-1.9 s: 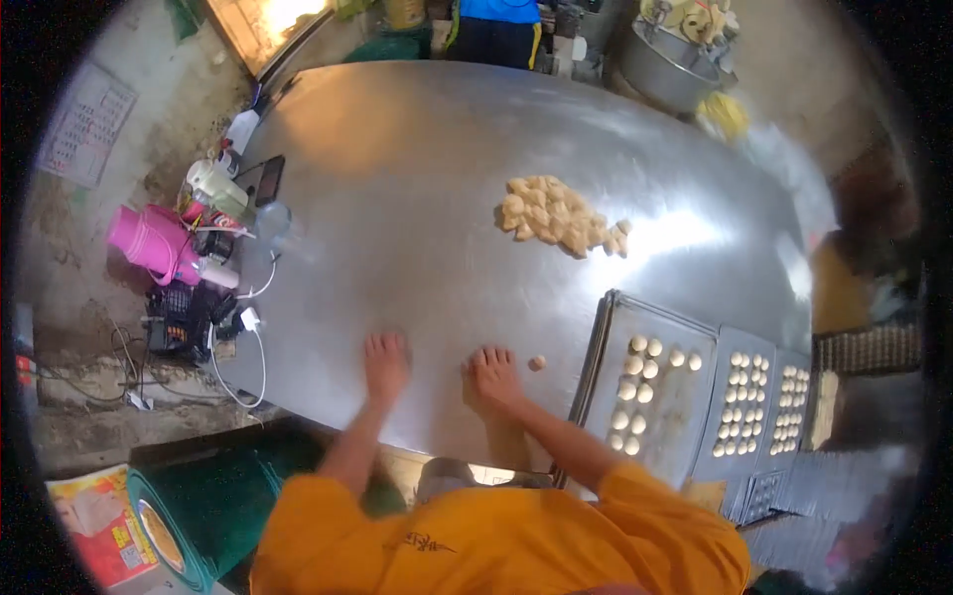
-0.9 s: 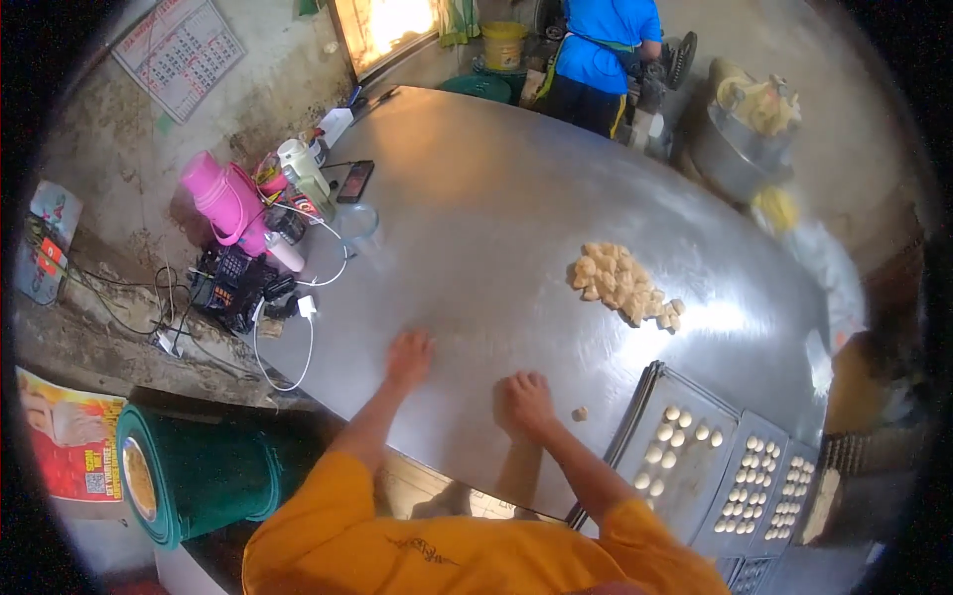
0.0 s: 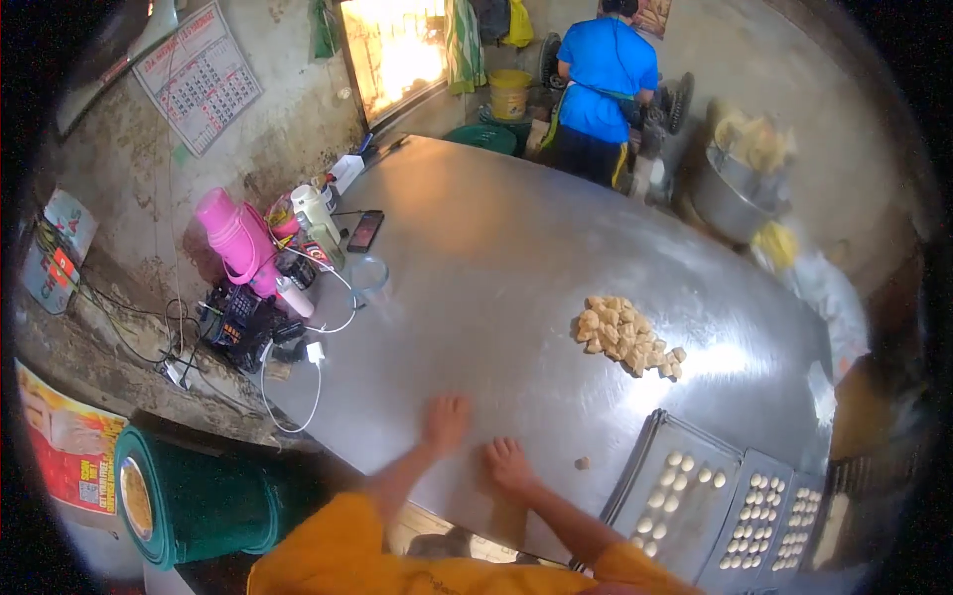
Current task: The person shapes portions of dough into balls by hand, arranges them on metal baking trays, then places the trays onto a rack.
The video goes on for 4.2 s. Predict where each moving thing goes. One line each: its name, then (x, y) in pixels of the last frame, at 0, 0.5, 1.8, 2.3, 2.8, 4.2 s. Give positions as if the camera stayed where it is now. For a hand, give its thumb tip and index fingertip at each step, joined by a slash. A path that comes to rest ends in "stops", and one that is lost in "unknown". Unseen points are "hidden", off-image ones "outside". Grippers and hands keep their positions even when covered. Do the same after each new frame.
dough ball: hidden hidden hidden hidden (629, 392) (479, 406)
left hand: (467, 411)/(464, 404) (471, 424)/(466, 413) (723, 460)/(726, 451) (719, 439)/(717, 432) (638, 396)/(628, 399) (498, 402)/(490, 403)
right hand: (500, 457)/(501, 445) (481, 480)/(484, 463) (737, 465)/(740, 458) (732, 493)/(737, 487) (705, 452)/(711, 445) (585, 445)/(583, 442)

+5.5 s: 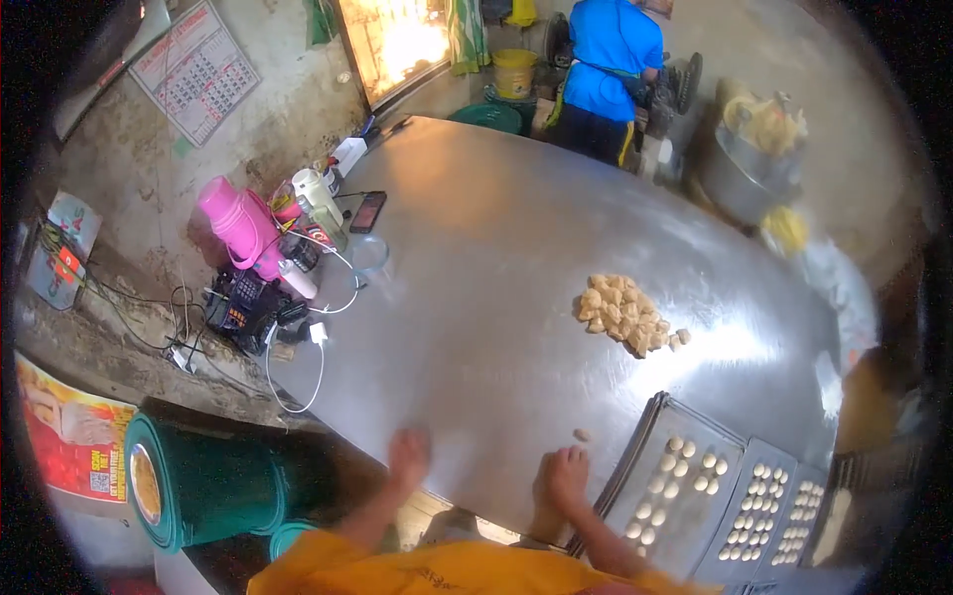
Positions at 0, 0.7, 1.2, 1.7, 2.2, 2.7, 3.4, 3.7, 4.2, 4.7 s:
dough ball: hidden hidden hidden (591, 420) (712, 491) (708, 490) (697, 493) stops
dough ball: hidden hidden hidden (634, 465) (724, 495) (719, 490) (709, 497) stops
left hand: (429, 439)/(426, 429) (455, 373)/(453, 365) (456, 400)/(450, 382) (600, 435)/(596, 423) (720, 490)/(723, 478) (711, 499)/(715, 488) (692, 346)/(689, 341) (638, 414)/(639, 405) (475, 377)/(471, 367) (452, 396)/(449, 386)
right hand: (555, 461)/(560, 456) (504, 399)/(505, 391) (494, 422)/(498, 410) (632, 465)/(640, 457) (730, 490)/(734, 487) (716, 498)/(723, 490) (706, 534)/(708, 530) (656, 426)/(654, 416) (549, 448)/(556, 439) (527, 448)/(532, 444)

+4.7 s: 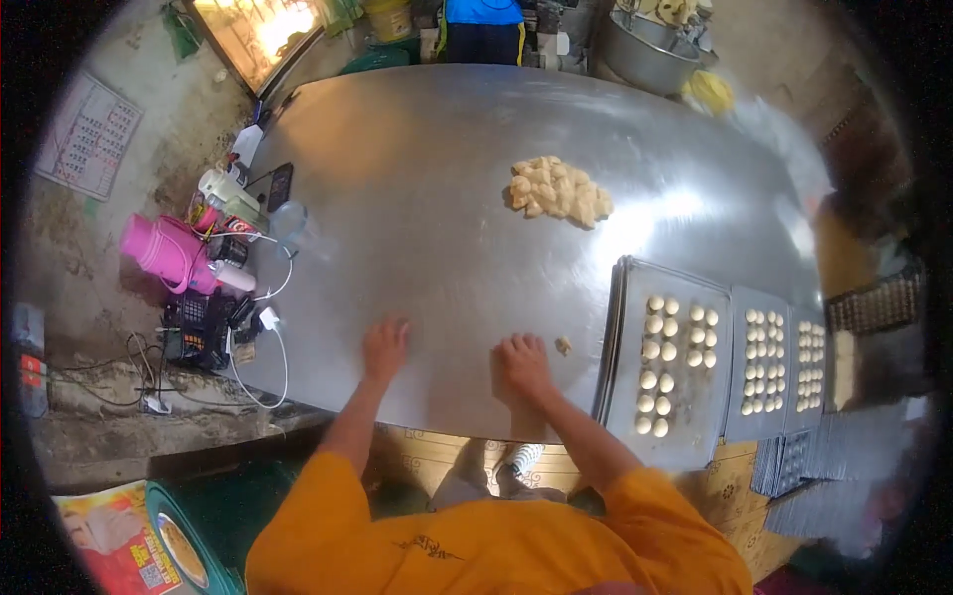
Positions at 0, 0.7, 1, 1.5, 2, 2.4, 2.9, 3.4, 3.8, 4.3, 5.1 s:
dough ball: hidden hidden hidden hidden (407, 338) (621, 356) (689, 388) stops
dough ball: hidden hidden hidden hidden hidden (643, 378) (703, 377) (702, 391) stops
left hand: (409, 333)/(404, 325) (415, 369)/(409, 359) (381, 334)/(372, 326) (392, 372)/(391, 369) (424, 346)/(417, 321) (638, 364)/(637, 353) (688, 346)/(683, 338) (592, 186)/(579, 181) (476, 267)/(475, 266) (439, 372)/(444, 379) (432, 371)/(427, 361)
right hand: (504, 359)/(506, 353) (493, 381)/(495, 370) (508, 347)/(509, 336) (515, 363)/(515, 357) (510, 348)/(514, 340) (651, 388)/(659, 376) (718, 383)/(723, 375) (722, 427)/(725, 424) (663, 305)/(661, 300) (563, 183)/(568, 183) (501, 393)/(505, 382)

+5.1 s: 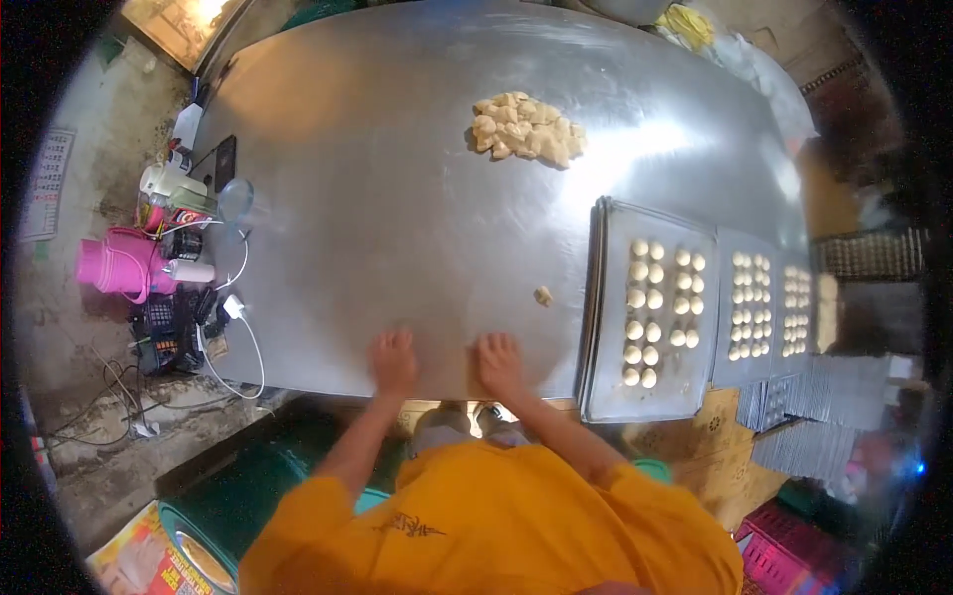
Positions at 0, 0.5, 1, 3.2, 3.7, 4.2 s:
left hand: (409, 339)/(402, 328) (427, 306)/(422, 300) (429, 301)/(412, 291) unknown
right hand: (484, 354)/(487, 342) (476, 345)/(475, 334) (461, 356)/(461, 346) (819, 387)/(817, 382) (812, 377)/(809, 372) (800, 363)/(797, 357)

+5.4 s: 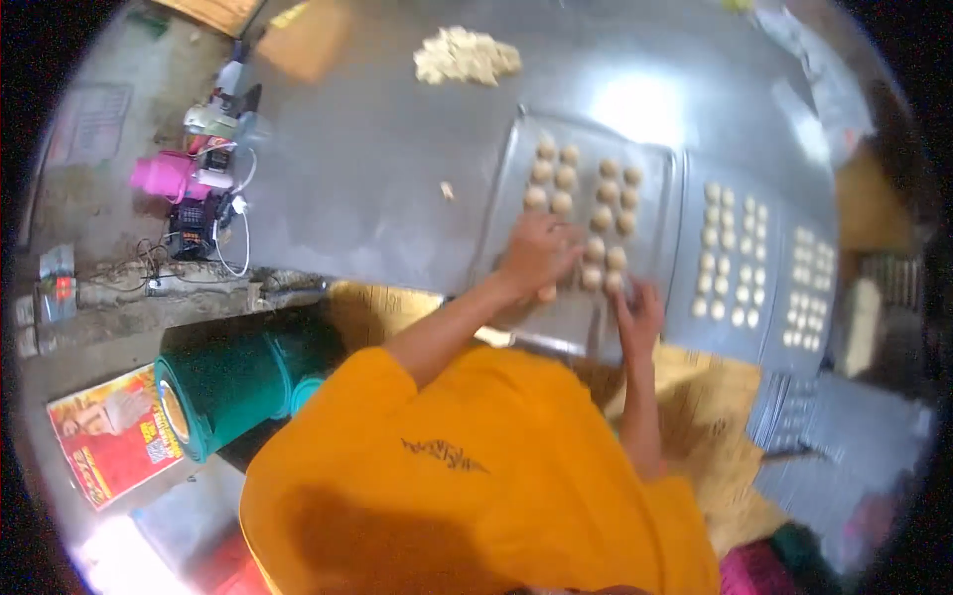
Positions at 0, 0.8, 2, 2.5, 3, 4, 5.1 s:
dough ball: hidden (395, 98) hidden hidden hidden hidden (588, 298)
left hand: (573, 254)/(566, 239) (372, 87)/(377, 87) (342, 228)/(345, 229) (344, 210)/(344, 207) (353, 207)/(356, 207) (357, 193)/(349, 175) (535, 266)/(533, 252)
right hand: (621, 297)/(631, 289) (451, 182)/(463, 176) (412, 245)/(417, 240) (390, 242)/(394, 236) (384, 250)/(385, 243) (400, 218)/(404, 211) (649, 349)/(653, 348)

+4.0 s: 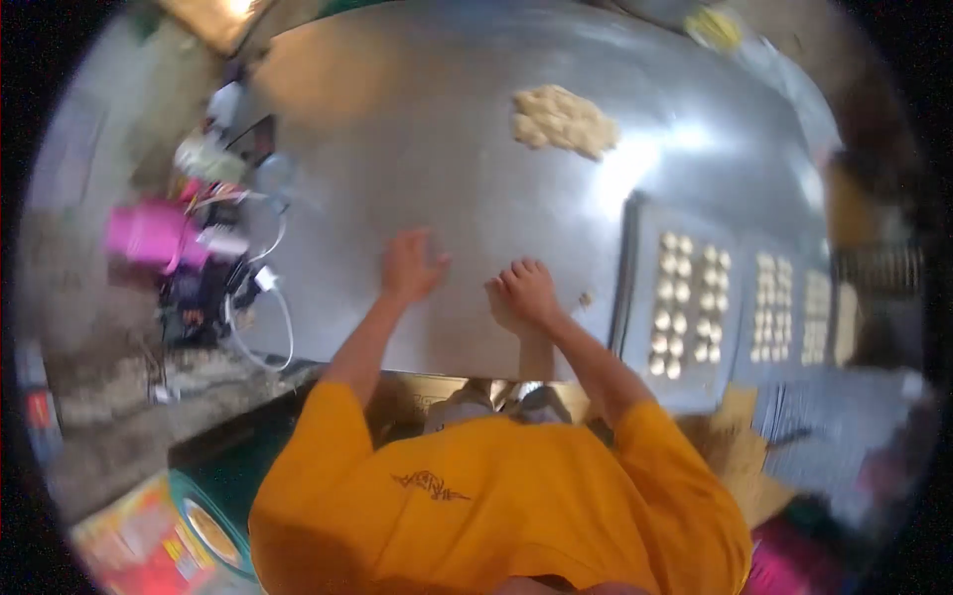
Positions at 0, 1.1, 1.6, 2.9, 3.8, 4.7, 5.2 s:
stained metal baking tray: (686, 305) (678, 272) (677, 270) (872, 374) (889, 332) (882, 250) (857, 208)
metal baking tray: (771, 308) (771, 308) (771, 308) (755, 274) (809, 281) (904, 258) (913, 307)
metal baking tray: (815, 317) (815, 317) (815, 317) (821, 294) (849, 291) (910, 256) (918, 270)
dough ball: (709, 277) (709, 277) (709, 277) (894, 361) (902, 316) hidden hidden
dough ball: (722, 280) (722, 280) (722, 280) (895, 367) (903, 319) hidden hidden
dough ball: (709, 299) (709, 299) (709, 299) (889, 373) (901, 325) hidden hidden
dough ball: (722, 300) (722, 300) (722, 300) (891, 378) (902, 329) hidden hidden
dough ball: (704, 330) (704, 330) (704, 330) (882, 387) (899, 338) hidden hidden
dough ball: (716, 333) (716, 333) (716, 333) (884, 395) (899, 343) hidden hidden
dough ball: (701, 353) (701, 353) (701, 353) (876, 402) (896, 349) hidden hidden
dough ball: (715, 354) (715, 354) (715, 354) (879, 408) (899, 353) hidden hidden
dough ball: hidden (700, 332) (700, 332) (868, 415) (893, 360) hidden hidden
dough ball: hidden (714, 333) (714, 333) (870, 421) (893, 365) hidden hidden
left hand: (445, 260)/(427, 238) (678, 320)/(671, 307) (617, 337)/(609, 352) (752, 341)/(753, 343) (816, 332)/(813, 320) (888, 291)/(888, 290) (892, 322)/(891, 319)
right hand: (506, 285)/(509, 276) (736, 358)/(737, 356) (738, 360)/(730, 366) (849, 434)/(850, 437) (887, 379)/(888, 370) (889, 290)/(885, 281) (877, 248)/(873, 238)

